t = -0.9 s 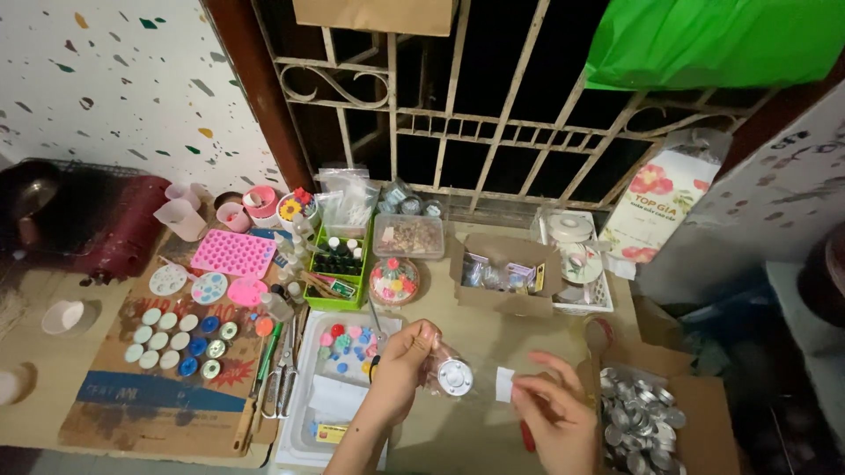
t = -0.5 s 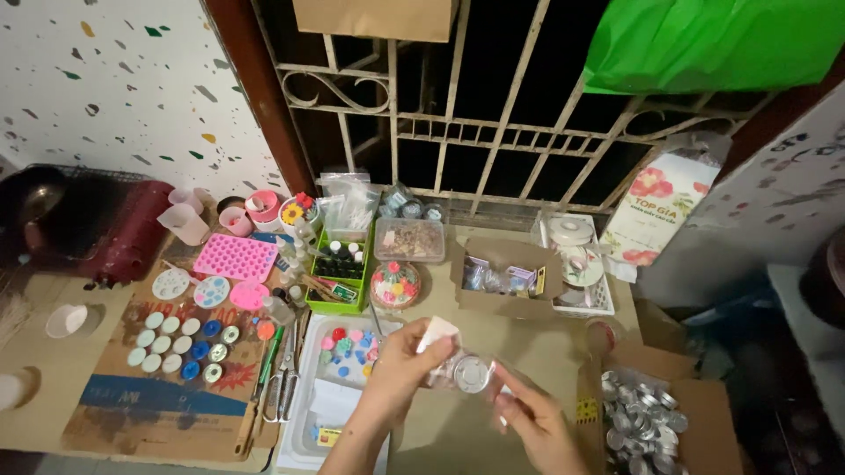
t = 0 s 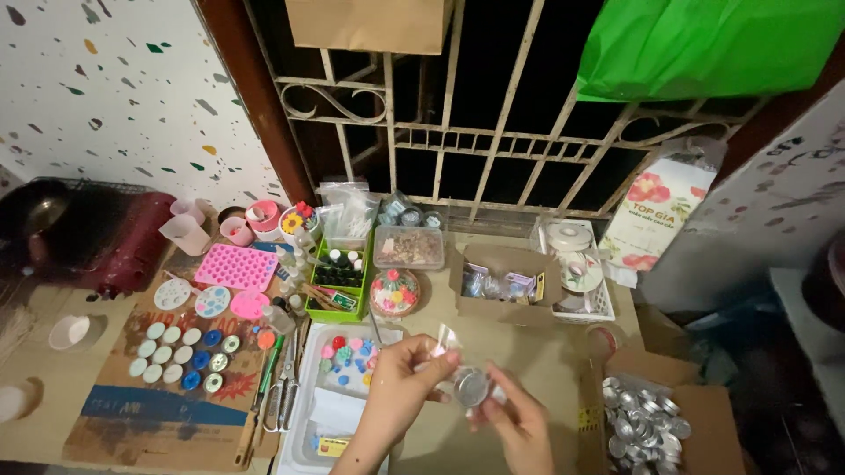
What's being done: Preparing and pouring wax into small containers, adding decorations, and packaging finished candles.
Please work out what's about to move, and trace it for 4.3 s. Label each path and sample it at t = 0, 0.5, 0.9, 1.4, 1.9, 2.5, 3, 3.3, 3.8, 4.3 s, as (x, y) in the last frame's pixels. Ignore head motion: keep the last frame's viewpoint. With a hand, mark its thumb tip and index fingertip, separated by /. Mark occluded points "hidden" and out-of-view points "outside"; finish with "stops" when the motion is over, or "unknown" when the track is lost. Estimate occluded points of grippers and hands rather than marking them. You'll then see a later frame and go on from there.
tealight candle with blue decorations: (471, 387) (449, 390) (471, 390) (468, 396) (470, 395) (499, 436) (505, 417) (508, 411) (503, 410) (476, 391)
small clear plastic bag: (448, 358) (444, 378) (371, 348) (356, 350) (405, 435) hidden hidden hidden hidden (376, 405)
small white paper label: (498, 395) (486, 402) (476, 408) (463, 416) (465, 422) hidden hidden hidden hidden hidden
left hand: (454, 358)/(449, 364) (439, 364)/(433, 366) (361, 340)/(358, 349) (349, 352)/(331, 338) (383, 390)/(402, 385) (475, 432)/(511, 405) (482, 443)/(517, 396) (490, 440)/(518, 384) (474, 404)/(511, 382) (342, 358)/(358, 372)
right hand: (484, 405)/(487, 367) (462, 379)/(446, 371) (481, 373)/(448, 369) (477, 371)/(433, 381) (476, 423)/(445, 365) (486, 443)/(452, 413) (531, 442)/(521, 416) (517, 449)/(523, 422) (495, 441)/(540, 373) (487, 371)/(479, 371)

